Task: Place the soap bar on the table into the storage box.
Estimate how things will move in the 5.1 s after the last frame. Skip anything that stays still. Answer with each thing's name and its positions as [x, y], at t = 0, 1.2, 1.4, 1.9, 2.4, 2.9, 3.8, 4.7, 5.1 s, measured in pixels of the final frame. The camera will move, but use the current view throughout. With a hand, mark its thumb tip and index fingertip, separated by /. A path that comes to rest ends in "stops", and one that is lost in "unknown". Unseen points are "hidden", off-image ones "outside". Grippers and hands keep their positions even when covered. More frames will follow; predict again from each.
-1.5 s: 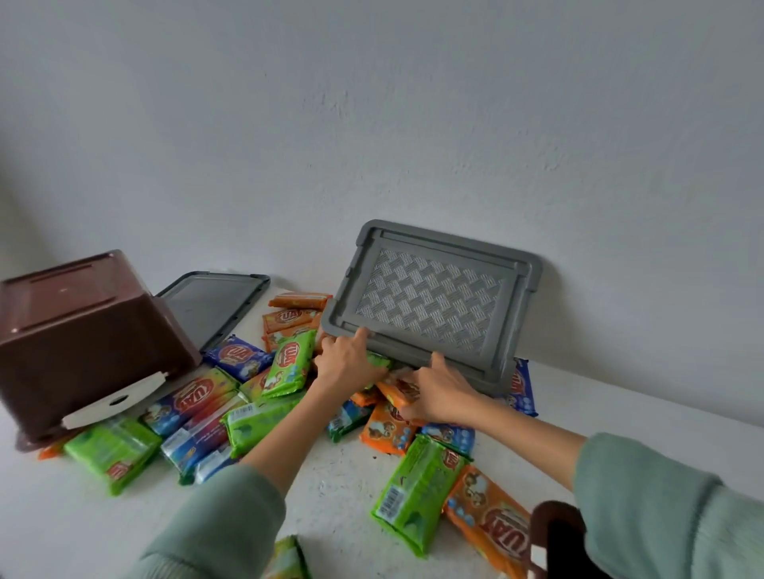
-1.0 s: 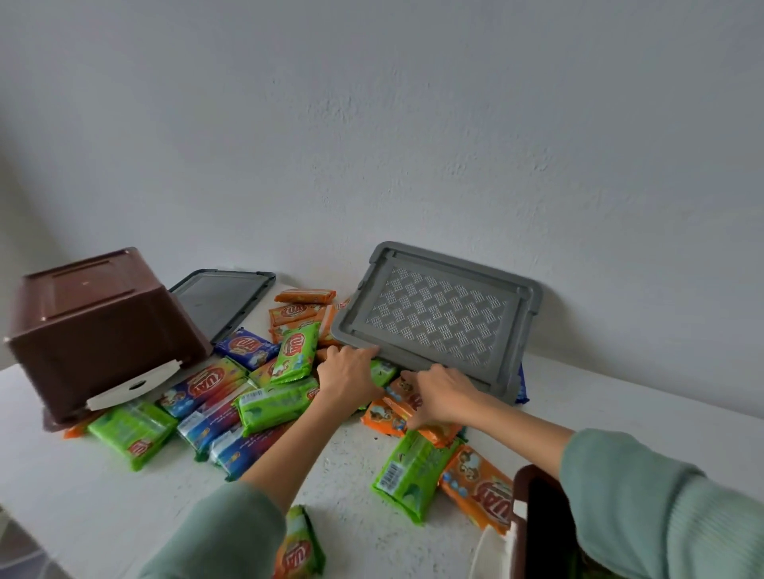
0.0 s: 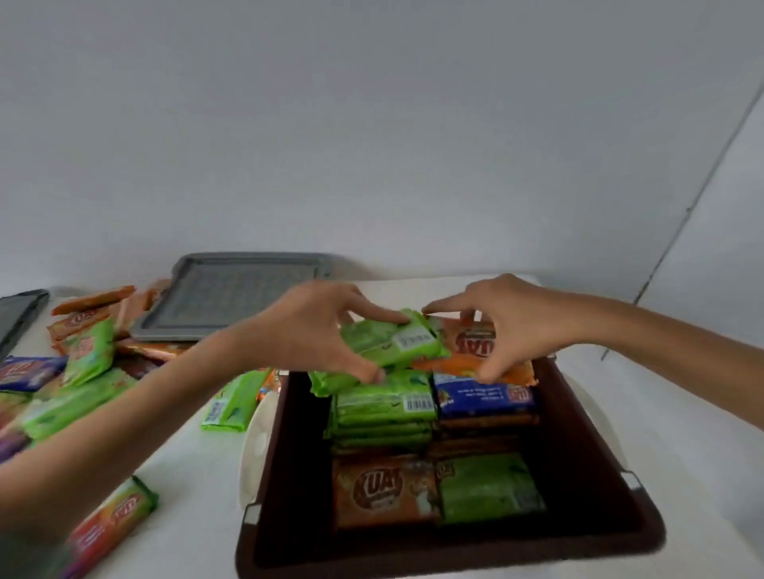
green soap bar: [380, 349] [398, 484] [397, 485] [386, 486] [386, 486] [386, 486] [386, 486] [386, 486] hidden
orange soap bar: [475, 350] [476, 483] [472, 481] [477, 459] [477, 459] [477, 459] [477, 459] hidden hidden
green soap bar: [74, 405] [74, 405] [74, 405] [74, 405] [74, 405] [91, 406] [250, 280] [394, 440] [409, 469]
green soap bar: [236, 400] [236, 400] [236, 400] [236, 400] [236, 400] [220, 405] [333, 303] [489, 485] [488, 470]
left hand: [393, 378]/[426, 319] [394, 494]/[440, 440] [394, 491]/[438, 444] [248, 328]/[255, 300] [119, 403]/[96, 364] [125, 402]/[100, 371] [270, 297]/[264, 234] [396, 488]/[409, 429] [402, 520]/[429, 461]
right hand: [463, 374]/[411, 299] [469, 479]/[419, 431] [465, 479]/[418, 434] [289, 338]/[258, 303] [247, 425]/[175, 403] [229, 419]/[180, 404] [319, 329]/[268, 257] [485, 503]/[438, 432] [477, 488]/[438, 411]

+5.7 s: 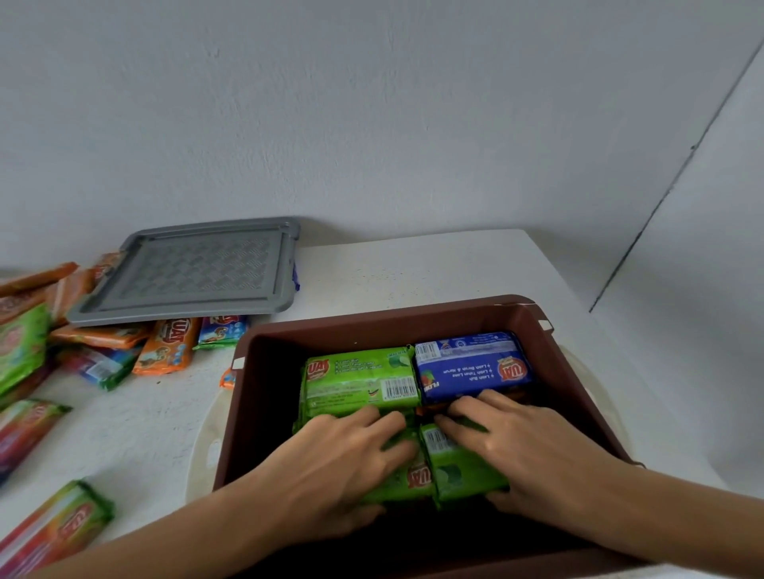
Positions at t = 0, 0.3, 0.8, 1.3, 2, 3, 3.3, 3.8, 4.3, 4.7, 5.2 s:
green soap bar: [384, 469] [383, 468] [351, 488] [351, 488] [351, 488] [351, 488] [351, 488] [351, 488] hidden hidden hidden
rainbow soap bar: outside outside outside outside outside outside [203, 278] [384, 458] [379, 458] [371, 464] [371, 464]
rainbow soap bar: [24, 435] [24, 435] [24, 435] [24, 435] [27, 462] [75, 337] [297, 318] [482, 444] [477, 450] [500, 463] [500, 463]
left hand: [369, 559]/[395, 469] [374, 557]/[407, 465] [362, 383]/[369, 370] outside outside [20, 303]/outside [231, 296]/[209, 240] [398, 498]/[422, 427] [402, 488]/[426, 418] [413, 441]/[410, 396] [98, 419]/[92, 372]
right hand: [518, 565]/[461, 453] outside/[458, 474] [363, 401]/[336, 379] outside outside [86, 369]/[18, 306] [296, 363]/[243, 272] [477, 472]/[427, 384] [472, 453]/[414, 395] [434, 470]/[401, 388] [138, 361]/[106, 307]

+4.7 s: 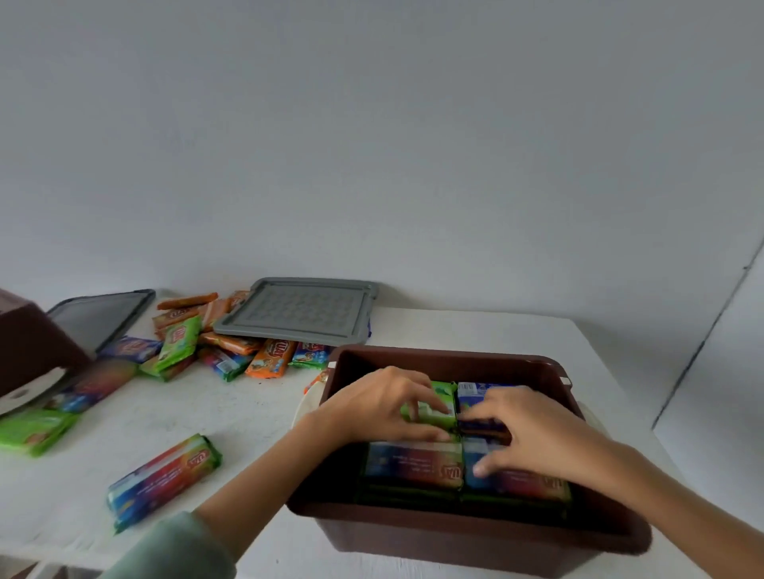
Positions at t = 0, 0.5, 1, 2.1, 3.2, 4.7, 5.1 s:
rainbow soap bar: [162, 481] [162, 481] [152, 438] [134, 434] [409, 431] [403, 430] [403, 430]
green soap bar: [179, 341] [179, 341] [179, 341] [179, 356] [515, 425] hidden hidden
left hand: [447, 437]/[449, 411] [242, 381]/[241, 353] [173, 439]/[164, 404] [157, 431]/[147, 401] [428, 464]/[450, 415] [271, 286]/[268, 277] [272, 306]/[253, 297]
right hand: [460, 464]/[443, 403] [274, 348]/[263, 312] [207, 385]/[193, 359] [178, 369]/[166, 335] [509, 461]/[460, 380] [329, 293]/[334, 269] [326, 320]/[343, 296]

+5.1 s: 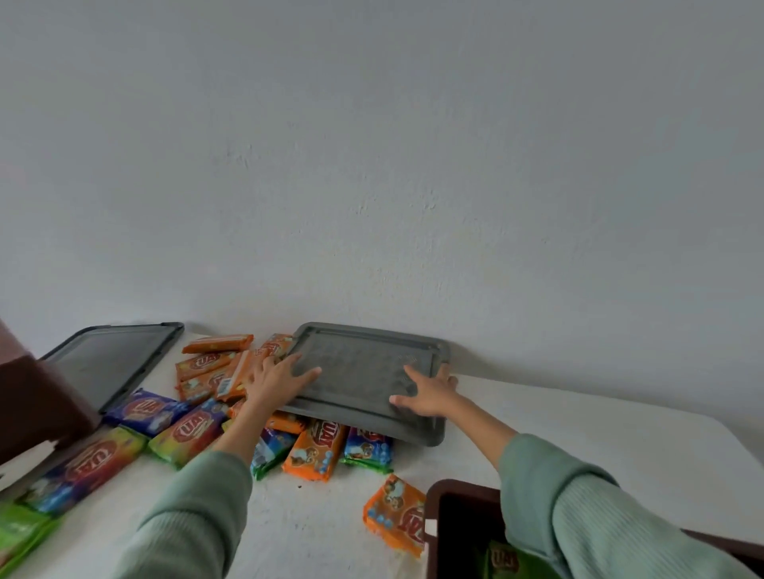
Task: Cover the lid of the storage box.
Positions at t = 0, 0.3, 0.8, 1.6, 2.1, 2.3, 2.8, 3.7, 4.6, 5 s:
gray patterned lid: [361, 378] [362, 381] [453, 354] outside outside outside outside outside outside outside
left hand: [320, 368]/[297, 350] [329, 377]/[298, 355] [379, 348]/[335, 315] outside/[479, 569] outside/[494, 518] outside/[493, 488] outside/[519, 476] outside/[519, 480] [541, 576]/[500, 475] [471, 568]/[441, 472]
right hand: [389, 395]/[408, 360] [389, 401]/[415, 365] [490, 367]/[508, 328] outside outside outside outside/[743, 532] outside outside outside

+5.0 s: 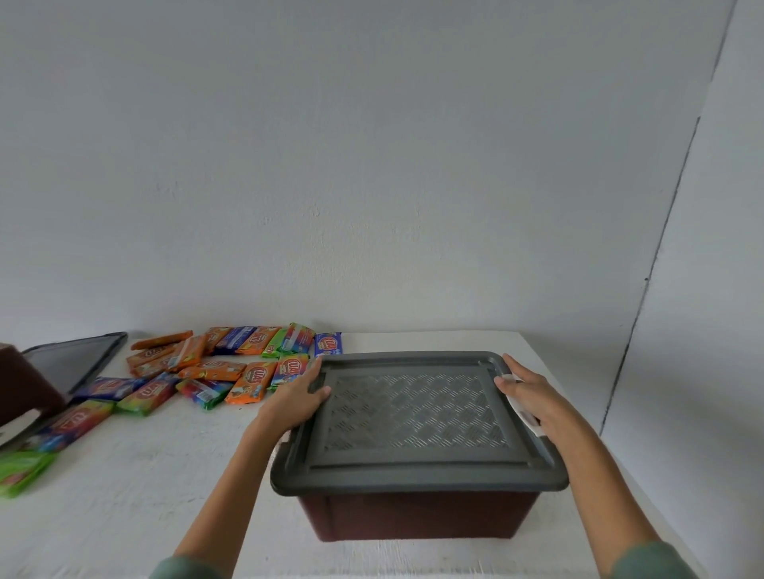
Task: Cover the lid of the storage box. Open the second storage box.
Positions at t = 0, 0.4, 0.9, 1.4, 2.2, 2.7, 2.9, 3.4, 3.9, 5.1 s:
gray patterned lid: [413, 415] [418, 416] [416, 419] [417, 418] [414, 409] [412, 362] [409, 337] [404, 297] [403, 285] hidden
brown storage box: [418, 507] [418, 507] [418, 507] [418, 507] [420, 509] [418, 446] [413, 411] [406, 354] [406, 338] hidden
left hand: [330, 386]/[317, 353] [310, 379]/[299, 333] [329, 389]/[311, 352] [313, 375]/[303, 348] [323, 375]/[322, 346] [353, 345]/[341, 321] [355, 322]/[350, 304] [366, 288]/[356, 269] [363, 282]/[358, 260] outside
right hand: [495, 380]/[502, 353] [494, 381]/[501, 354] [494, 381]/[500, 354] [493, 376]/[503, 353] [493, 386]/[496, 355] [457, 344]/[468, 329] [452, 326]/[461, 313] [436, 292]/[447, 270] [433, 283]/[444, 260] outside

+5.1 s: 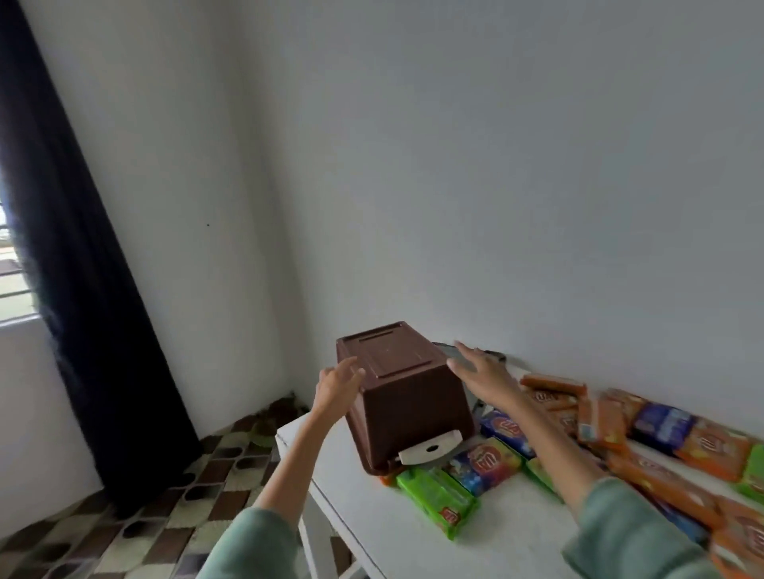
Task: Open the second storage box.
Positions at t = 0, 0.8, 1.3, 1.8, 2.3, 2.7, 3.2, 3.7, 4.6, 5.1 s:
brown storage box: [403, 394] [438, 393] [600, 495] outside outside outside outside outside outside outside
left hand: [361, 369]/[359, 357] [414, 356]/[397, 340] [637, 508]/[570, 436] outside [705, 508]/[662, 448] outside/[717, 418] [736, 500]/[680, 435] [669, 460]/[668, 503] unknown
right hand: [444, 357]/[453, 338] [460, 355]/[470, 338] outside/[741, 458] outside outside outside outside outside unknown

